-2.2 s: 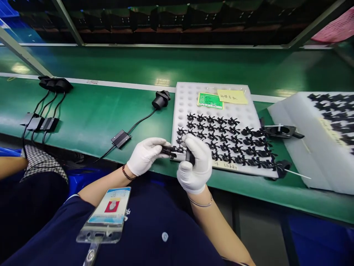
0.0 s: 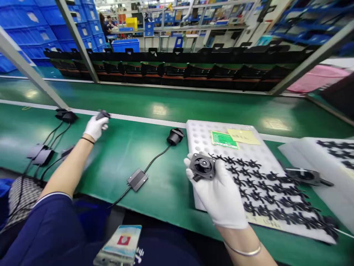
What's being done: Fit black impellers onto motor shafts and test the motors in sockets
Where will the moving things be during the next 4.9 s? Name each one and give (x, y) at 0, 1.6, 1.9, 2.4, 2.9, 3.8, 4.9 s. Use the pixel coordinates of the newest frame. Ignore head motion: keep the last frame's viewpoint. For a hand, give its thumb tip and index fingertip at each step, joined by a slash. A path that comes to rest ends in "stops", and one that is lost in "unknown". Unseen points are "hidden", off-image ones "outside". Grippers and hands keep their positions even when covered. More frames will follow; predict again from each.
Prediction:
black impeller: hidden (193, 170) (193, 170) (195, 168) (182, 163) (196, 193) (212, 202)
black flanged housing with shaft: (305, 177) (305, 177) (295, 177) outside (327, 201) (243, 220) (234, 216)
black motor with cable: (103, 115) (166, 132) stops
left hand: (112, 120)/(106, 120) (149, 151)/(144, 147) (137, 175)/(132, 168) (196, 175)/(205, 170) (191, 165)/(190, 155) (203, 192)/(198, 187) (229, 230)/(212, 180)
right hand: (221, 156)/(201, 153) outside (309, 179)/(295, 162) (345, 192)/(351, 176) unknown

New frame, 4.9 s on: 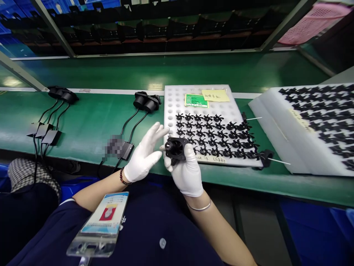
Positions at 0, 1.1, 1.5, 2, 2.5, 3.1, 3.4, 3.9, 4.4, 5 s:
black impeller: (170, 146) (169, 126) (131, 114) hidden hidden hidden hidden hidden hidden hidden
black impeller: (172, 140) (172, 140) (172, 140) (172, 140) (172, 140) (172, 139) (157, 122) (161, 134) (169, 147) (166, 146)
black flanged housing with shaft: (177, 149) (166, 127) (136, 112) hidden hidden hidden hidden hidden hidden hidden
black flanged housing with shaft: (244, 120) (244, 120) (244, 120) (244, 120) (244, 120) (264, 134) (286, 150) (228, 146) (195, 153) (191, 152)
black motor with cable: hidden (78, 94) (115, 119) (117, 97) (128, 96) stops
left hand: (165, 153)/(163, 125) (87, 92)/(87, 93) (121, 130)/(120, 118) (122, 104)/(118, 105) (136, 92)/(134, 96) (170, 142)/(176, 138) (159, 120)/(156, 114) (160, 135)/(158, 133) (163, 144)/(162, 143) (162, 146)/(161, 143)
right hand: (188, 141)/(168, 143) (171, 112)/(162, 118) (129, 106)/(132, 100) (170, 105)/(174, 90) (258, 129)/(249, 113) unknown

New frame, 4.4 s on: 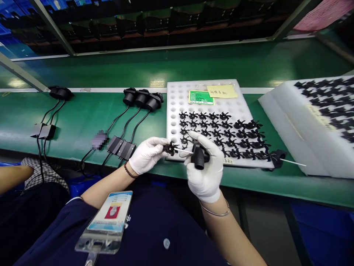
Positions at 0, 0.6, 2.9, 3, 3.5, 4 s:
black impeller: (171, 149) (168, 148) (115, 107) hidden hidden hidden
black flanged housing with shaft: (199, 156) (195, 154) (124, 106) (121, 107) hidden hidden
black motor with cable: hidden hidden (119, 118) (121, 118) (107, 96) (116, 97)
left hand: (165, 146)/(165, 143) (164, 147)/(163, 144) (117, 126)/(111, 112) (119, 129)/(111, 115) (117, 93)/(109, 97) (137, 113)/(132, 102)
right hand: (182, 157)/(193, 136) (182, 158)/(192, 136) (122, 107)/(124, 95) (115, 113)/(119, 97) (258, 101)/(260, 84) (266, 156)/(270, 155)

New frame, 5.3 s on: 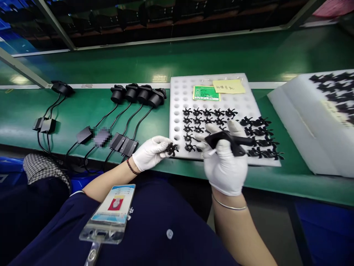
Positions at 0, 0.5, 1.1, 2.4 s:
black impeller: (172, 149) (178, 151) (178, 149) (169, 112)
black flanged housing with shaft: (228, 141) (200, 156) (187, 149) (164, 112)
left hand: (170, 143)/(170, 146) (173, 149)/(174, 147) (170, 147)/(171, 132) (81, 90)/(75, 90)
right hand: (220, 138)/(225, 126) (185, 149)/(199, 144) (195, 145)/(179, 137) (168, 99)/(165, 105)

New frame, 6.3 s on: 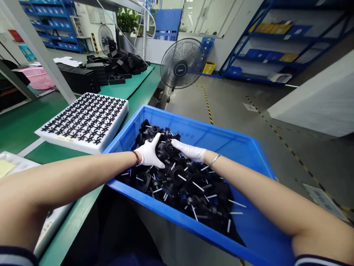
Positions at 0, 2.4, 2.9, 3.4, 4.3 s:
black flanged housing with shaft: hidden hidden hidden (11, 180) (24, 242)
bunch of black housings with shafts: (165, 150) (23, 161) (26, 165) outside outside
left hand: (163, 168)/(157, 132) (46, 161)/(54, 139) (37, 167)/(53, 145) (17, 195)/(14, 171) outside
right hand: (170, 140)/(162, 142) (45, 145)/(60, 138) (55, 156)/(63, 155) (15, 175)/(22, 176) (11, 239)/(15, 226)

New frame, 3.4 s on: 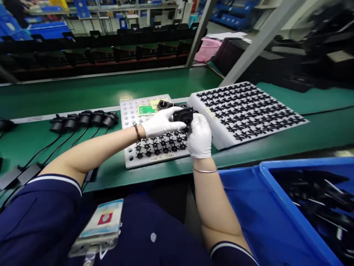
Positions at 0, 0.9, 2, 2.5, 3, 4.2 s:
black impeller: hidden (133, 127) (127, 147) (117, 150) (121, 158) (119, 159)
black flanged housing with shaft: (184, 115) (174, 155) (140, 154) (145, 158) (138, 161) (139, 161)
left hand: (181, 126)/(184, 110) (127, 125)/(130, 124) (126, 152)/(128, 148) (119, 151)/(128, 147) (126, 161)/(126, 153) (112, 154)/(119, 152)
right hand: (197, 115)/(188, 117) (175, 148)/(173, 142) (131, 153)/(131, 145) (135, 152)/(131, 151) (127, 161)/(128, 154) (133, 166)/(137, 145)

